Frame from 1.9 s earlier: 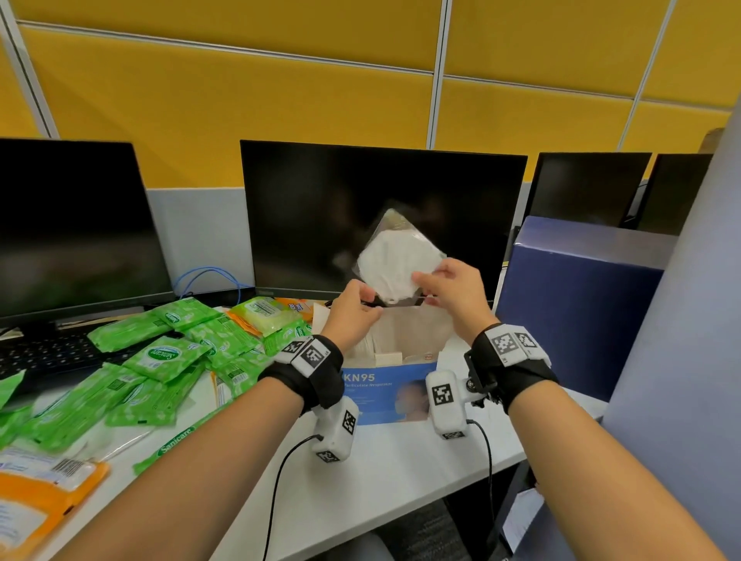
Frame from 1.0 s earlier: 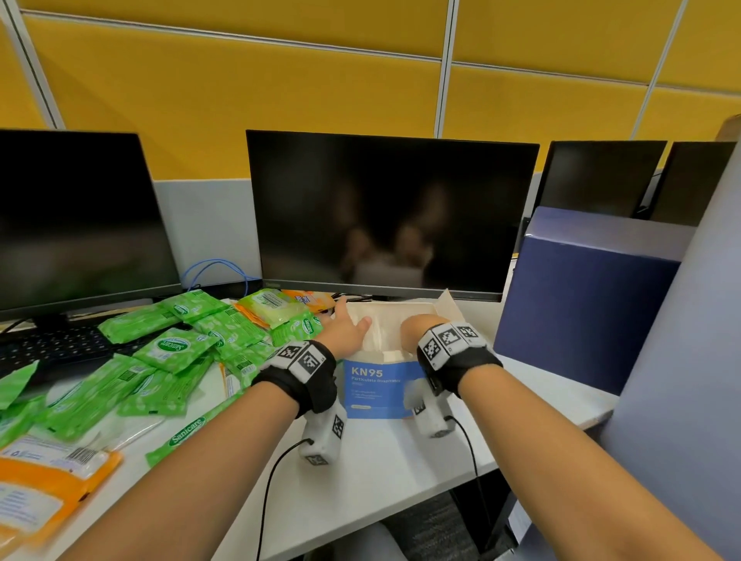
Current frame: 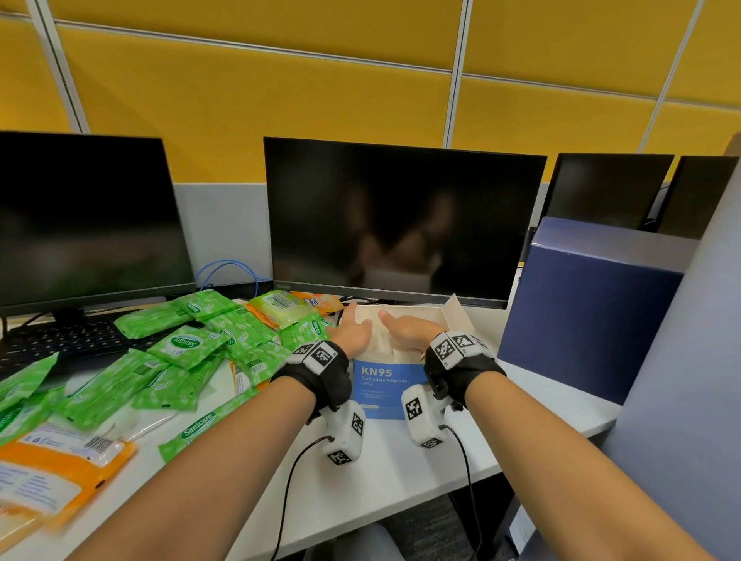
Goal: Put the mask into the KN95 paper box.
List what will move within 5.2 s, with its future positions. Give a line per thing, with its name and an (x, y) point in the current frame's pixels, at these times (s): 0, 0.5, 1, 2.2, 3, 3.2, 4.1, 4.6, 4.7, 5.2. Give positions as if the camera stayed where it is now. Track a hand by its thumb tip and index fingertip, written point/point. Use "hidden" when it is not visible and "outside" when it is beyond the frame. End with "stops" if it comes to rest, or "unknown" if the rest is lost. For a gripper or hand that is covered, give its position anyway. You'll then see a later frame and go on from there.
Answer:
wrapped white mask: hidden hidden hidden (157, 413) (164, 404) (165, 402) (259, 283) (408, 265) (425, 276) (406, 318)
wrapped white mask: hidden hidden hidden hidden hidden hidden (184, 287) (309, 255) (325, 261) (348, 254)
green wipes pack: (112, 387) (112, 387) (112, 387) (112, 387) (115, 374) (120, 372) (127, 377) stops
left hand: (367, 318)/(353, 301) (316, 296)/(319, 296) (180, 386)/(162, 383) (117, 440)/(103, 386) (119, 435)/(109, 387) (122, 426)/(106, 397) (142, 274)/(143, 285) (257, 259)/(279, 238) (281, 256)/(291, 235) (331, 273)/(340, 249)
right hand: (381, 311)/(393, 328) (372, 299)/(400, 288) (227, 335)/(236, 346) (196, 395)/(208, 396) (201, 380)/(200, 383) (182, 392)/(198, 391) (282, 264)/(286, 266) (424, 232)/(427, 235) (432, 245)/(434, 245) (405, 293)/(407, 288)

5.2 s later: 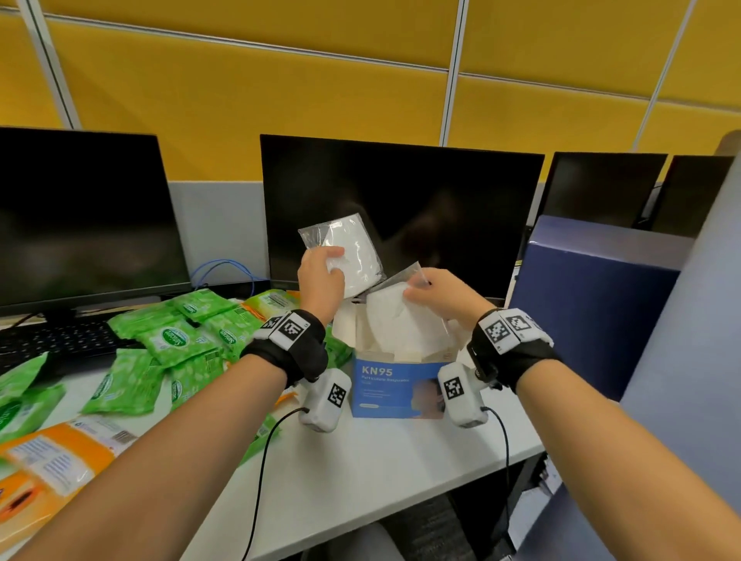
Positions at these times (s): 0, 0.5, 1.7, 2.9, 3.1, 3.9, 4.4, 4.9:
wrapped white mask: (405, 317) (409, 291) (373, 337) hidden hidden hidden hidden hidden
wrapped white mask: (346, 253) (324, 257) (344, 277) (388, 310) (377, 321) hidden hidden hidden
left hand: (329, 272)/(338, 248) (347, 291)/(318, 255) (342, 307)/(331, 273) (358, 325)/(354, 308) (356, 321)/(354, 307) (394, 334)/(383, 318) (383, 320)/(369, 297) (370, 312)/(377, 306)
right hand: (405, 292)/(406, 287) (417, 276)/(422, 260) (377, 344)/(376, 343) (395, 296)/(396, 282) (380, 316)/(380, 318) (408, 320)/(415, 317) (369, 324)/(392, 333) (388, 326)/(395, 324)

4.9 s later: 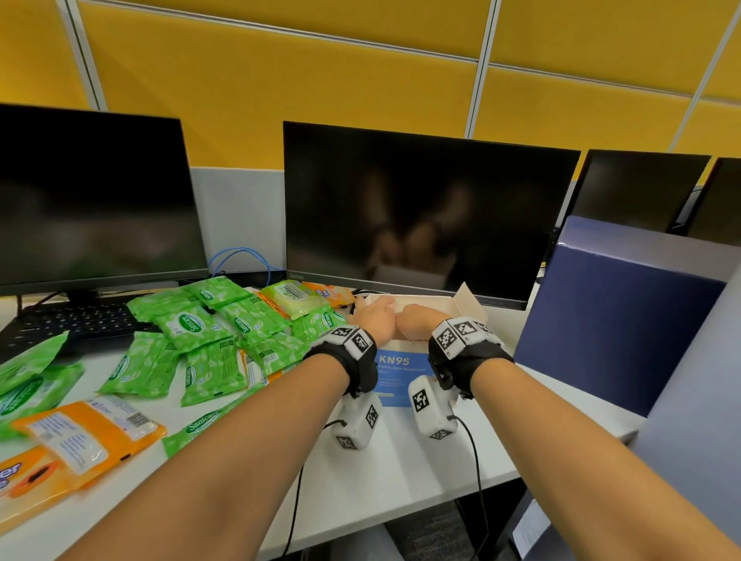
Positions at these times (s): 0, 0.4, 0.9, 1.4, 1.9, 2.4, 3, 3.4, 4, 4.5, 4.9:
wrapped white mask: hidden hidden hidden hidden (251, 328) (251, 328) (254, 326) (242, 281) (310, 239) (410, 262) (462, 283)
wrapped white mask: hidden hidden hidden hidden (237, 301) (237, 301) (243, 299) (213, 244) (273, 222) (382, 215) (399, 211)
green wipes pack: (255, 317) (255, 317) (255, 317) (255, 317) (222, 332) (221, 335) hidden hidden hidden hidden hidden
left hand: (386, 308)/(394, 302) (346, 295)/(343, 283) (234, 337)/(249, 338) (233, 329)/(228, 318) (233, 339)/(232, 325) (245, 346)/(235, 321) (231, 317)/(233, 302) (200, 250)/(196, 252) (236, 212)/(239, 221) (355, 203)/(354, 213) (359, 207)/(357, 214)
right hand: (405, 324)/(412, 322) (353, 273)/(352, 256) (259, 363)/(283, 351) (256, 318)/(270, 322) (261, 313)/(271, 311) (259, 320)/(264, 320) (251, 311)/(256, 321) (263, 286)/(268, 286) (332, 224)/(331, 225) (420, 250)/(424, 241) (482, 274)/(479, 265)

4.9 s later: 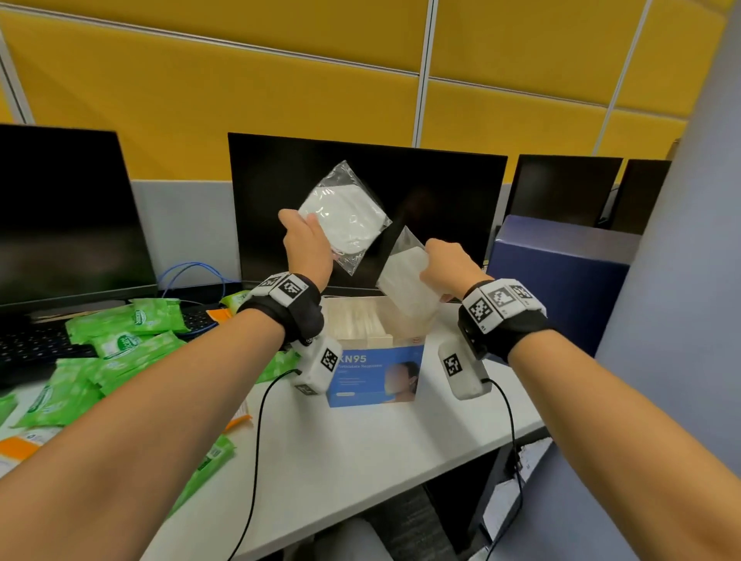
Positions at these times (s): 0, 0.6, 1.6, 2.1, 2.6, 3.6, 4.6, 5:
wrapped white mask: (409, 281) (391, 327) hidden hidden hidden hidden hidden hidden
wrapped white mask: (344, 216) (360, 247) (408, 302) hidden hidden hidden hidden hidden
wrapped white mask: hidden hidden hidden hidden hidden (260, 327) (228, 309) (179, 308)
flat orange wipes pack: hidden hidden hidden hidden hidden (225, 314) (252, 303) (234, 323)
left hand: (306, 214)/(305, 220) (319, 251)/(315, 248) (399, 328)/(391, 314) (370, 314)/(364, 299) (326, 285)/(327, 282) (250, 321)/(240, 331) (207, 297)/(206, 288) (174, 313)/(176, 299)
right hand: (427, 272)/(424, 263) (381, 324)/(389, 329) (415, 274)/(414, 272) (380, 319)/(384, 321) (343, 272)/(344, 263) (290, 325)/(293, 331) (280, 312)/(288, 317) (278, 315)/(283, 312)

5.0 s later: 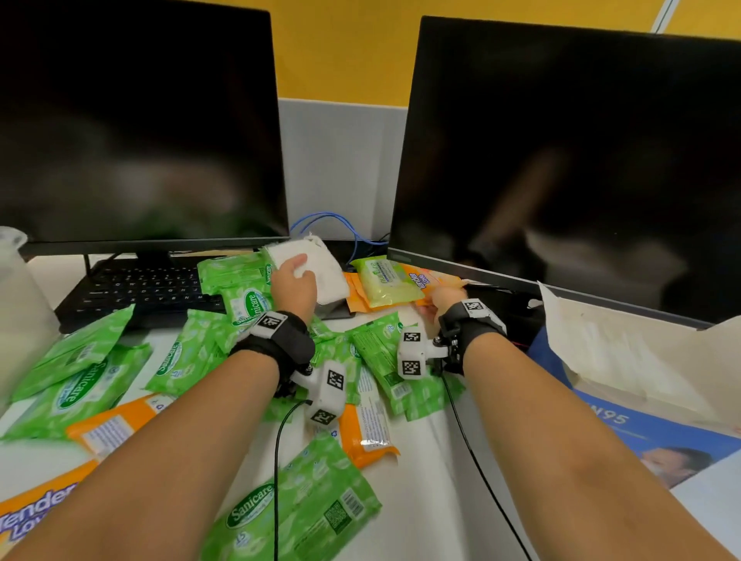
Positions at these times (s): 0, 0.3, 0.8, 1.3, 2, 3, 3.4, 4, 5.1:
wrapped white mask: (310, 270) (291, 264) (305, 265) (101, 371) (169, 345) (610, 228) outside (671, 365) hidden
large green Sanicare wipes pack: (295, 509) (295, 509) (295, 509) (291, 490) (317, 395) hidden hidden hidden hidden
small yellow-green wipes pack: (386, 280) (340, 272) (382, 293) stops
small orange Tender Love pack: (428, 282) (386, 285) (425, 285) (433, 286) stops
flat orange wipes pack: (368, 296) (340, 308) (370, 312) stops
left hand: (305, 275)/(307, 256) (302, 277)/(292, 258) (286, 266)/(282, 253) (64, 375)/(90, 354) (157, 397)/(179, 366) (552, 270)/(537, 255) (701, 335)/(693, 311) (658, 349)/(644, 344) (526, 297)/(525, 295)
right hand: (418, 293)/(421, 288) (390, 322)/(394, 316) (398, 300)/(395, 300) outside/(254, 470) (269, 419)/(254, 365) (673, 254)/(669, 232) outside (704, 373)/(695, 360) outside

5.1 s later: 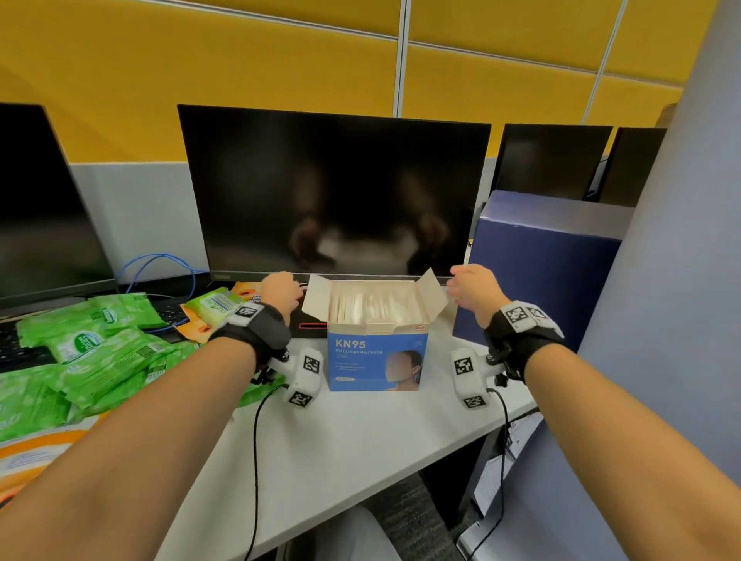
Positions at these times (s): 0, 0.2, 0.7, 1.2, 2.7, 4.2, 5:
blue KN95 paper box: (376, 341) (378, 341) (354, 362) (342, 378) (336, 374) stops
left hand: (305, 283)/(312, 284) (339, 288)/(346, 292) (311, 295)/(323, 302) (296, 310)/(302, 305) (330, 349)/(324, 343) (296, 331)/(302, 323) (302, 331)/(306, 328)
right hand: (447, 281)/(443, 273) (420, 288)/(416, 291) (381, 296)/(383, 308) (371, 310)/(372, 310) (358, 316)/(358, 308) (378, 325)/(371, 318) (377, 333)/(369, 325)

